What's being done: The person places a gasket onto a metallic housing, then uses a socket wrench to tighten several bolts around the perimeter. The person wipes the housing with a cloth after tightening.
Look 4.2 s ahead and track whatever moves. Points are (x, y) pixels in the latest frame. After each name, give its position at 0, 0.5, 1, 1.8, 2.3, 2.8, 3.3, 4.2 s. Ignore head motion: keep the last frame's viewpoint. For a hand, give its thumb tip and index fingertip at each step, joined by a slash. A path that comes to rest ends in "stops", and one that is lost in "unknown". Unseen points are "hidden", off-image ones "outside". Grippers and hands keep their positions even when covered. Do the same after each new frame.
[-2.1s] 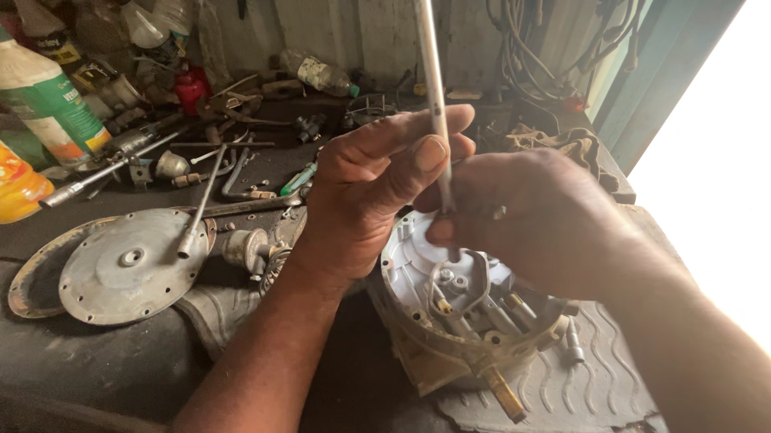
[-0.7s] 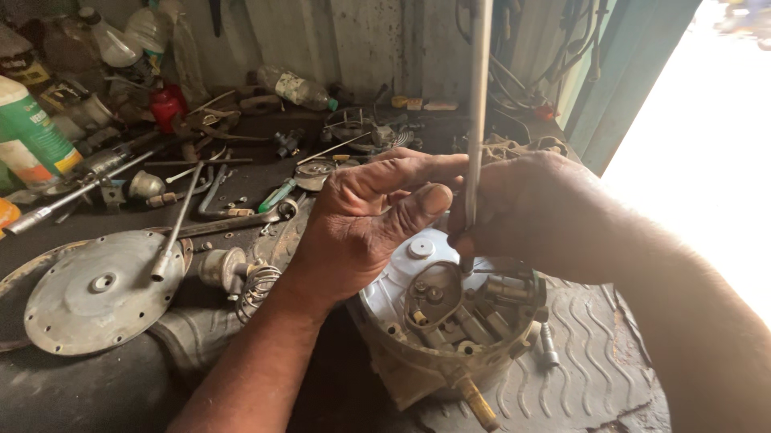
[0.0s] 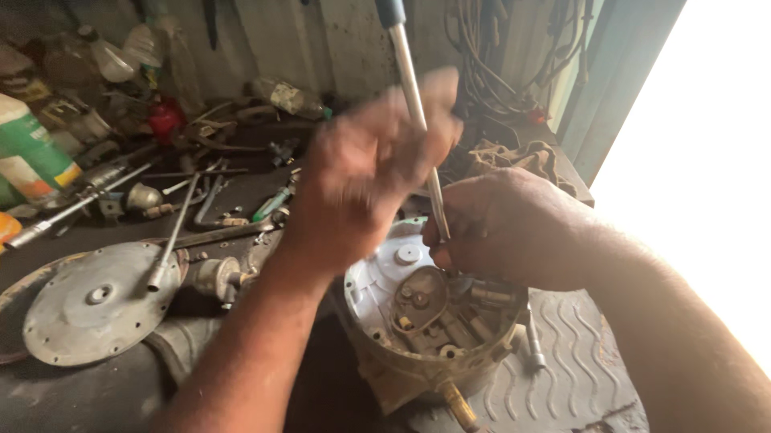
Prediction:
long screwdriver with blue-grey handle: (407, 75) (434, 64) (515, 62) (457, 59) (430, 60) (437, 70) (440, 69) (417, 76)
left hand: (437, 148)/(450, 117) outside outside outside (434, 50)/(470, 32) (445, 59)/(477, 41) (461, 62)/(476, 40) (408, 48)/(418, 6)
right hand: (434, 264)/(442, 242) (444, 263)/(438, 227) (437, 264)/(439, 229) (447, 264)/(455, 238) (441, 260)/(431, 236) (430, 259)/(431, 237) (437, 252)/(449, 241) (437, 261)/(437, 243)

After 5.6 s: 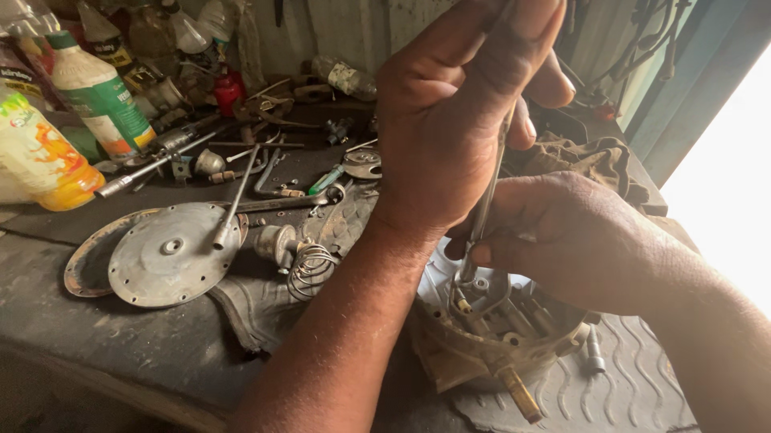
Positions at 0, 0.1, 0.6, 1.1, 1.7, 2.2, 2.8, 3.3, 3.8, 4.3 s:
long screwdriver with blue-grey handle: (511, 84) (515, 85) (514, 87) (493, 55) (518, 50) (484, 41) (520, 26) (520, 30) (529, 23) (482, 25)
left hand: (526, 46)/(554, 16) (523, 49)/(558, 18) (530, 9)/(563, 14) outside outside outside outside outside outside outside
right hand: (476, 256)/(479, 254) (464, 254)/(473, 254) (471, 259)/(478, 253) (467, 267)/(465, 238) (470, 264)/(469, 235) (459, 268)/(465, 245) (462, 267)/(464, 241) (474, 251)/(468, 240) (466, 252)/(458, 233) (464, 262)/(465, 242)

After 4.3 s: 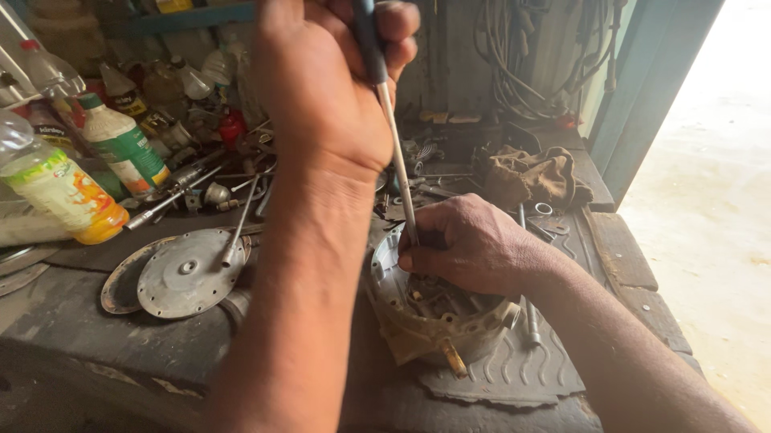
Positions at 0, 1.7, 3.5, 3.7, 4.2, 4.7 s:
long screwdriver with blue-grey handle: (384, 99) (401, 97) (403, 102) (394, 103) (393, 100) (385, 107)
left hand: outside outside outside/(363, 10) outside/(324, 12) outside/(334, 37) outside/(365, 21)

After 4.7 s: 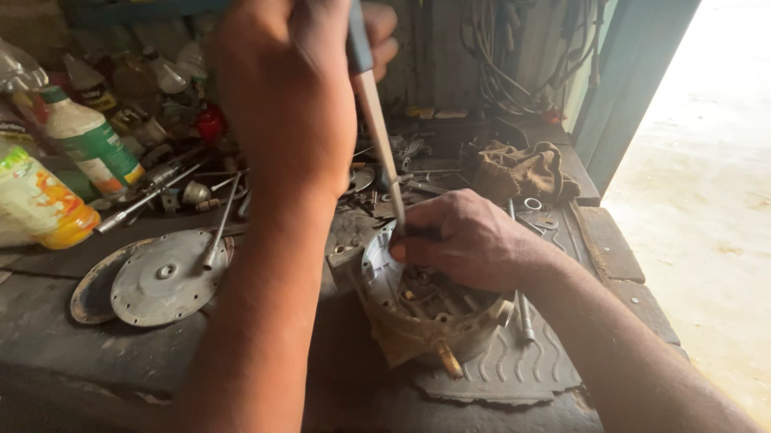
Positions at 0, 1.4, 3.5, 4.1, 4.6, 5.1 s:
long screwdriver with blue-grey handle: (370, 99) (388, 89) (441, 73) (443, 84) (447, 97) (478, 64)
left hand: outside/(348, 3) outside/(359, 4) outside outside unknown
right hand: (397, 256)/(401, 248) (403, 254)/(408, 244) (430, 216)/(444, 216) (437, 226)/(431, 219) (440, 232)/(444, 230) (436, 199)/(436, 211)

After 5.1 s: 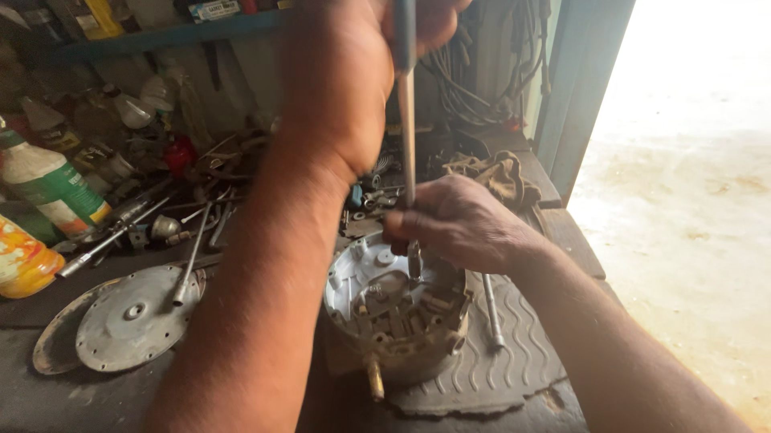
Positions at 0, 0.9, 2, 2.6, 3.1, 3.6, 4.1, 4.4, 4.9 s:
long screwdriver with blue-grey handle: (406, 96) (343, 208) stops
thin metal pick tool: hidden hidden (397, 146) (423, 205) (427, 202) (423, 205) (438, 195) (440, 196) (427, 198)
left hand: outside (318, 165)/(326, 170) (333, 167)/(337, 173) (380, 185)/(390, 190) (383, 185)/(384, 216) (382, 184)/(380, 212) (383, 188)/(387, 204) (389, 195)/(391, 215) (391, 201)/(390, 217)
right hand: (388, 221)/(392, 231) (456, 222)/(456, 217) (418, 166)/(405, 156) (437, 212)/(430, 203) (446, 207)/(435, 204) (426, 217)/(437, 204) (448, 198)/(446, 187) (453, 194)/(444, 185) (440, 196)/(429, 192)

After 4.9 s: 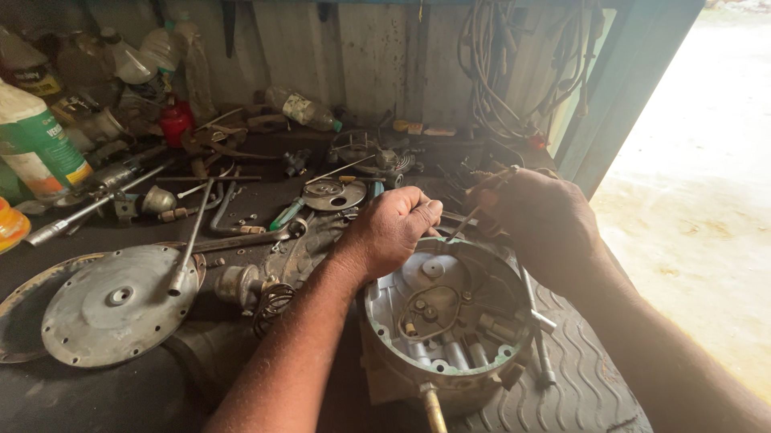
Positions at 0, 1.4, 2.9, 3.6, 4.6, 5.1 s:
round metal housing with brass fitting: (446, 315) (451, 312) (457, 323) (455, 317) (441, 340) (441, 340)
thin metal pick tool: (477, 207) hidden hidden hidden (493, 206) (471, 344)
left hand: (440, 206)/(430, 223) (399, 211)/(382, 220) (362, 174)/(370, 203) (369, 180)/(370, 209) (372, 182)/(374, 209) (375, 195)/(373, 220)
right hand: (494, 207)/(479, 201) (453, 232)/(456, 226) (465, 208)/(436, 216) (461, 243)/(456, 224) (531, 159)/(527, 143) (512, 285)/(493, 264)

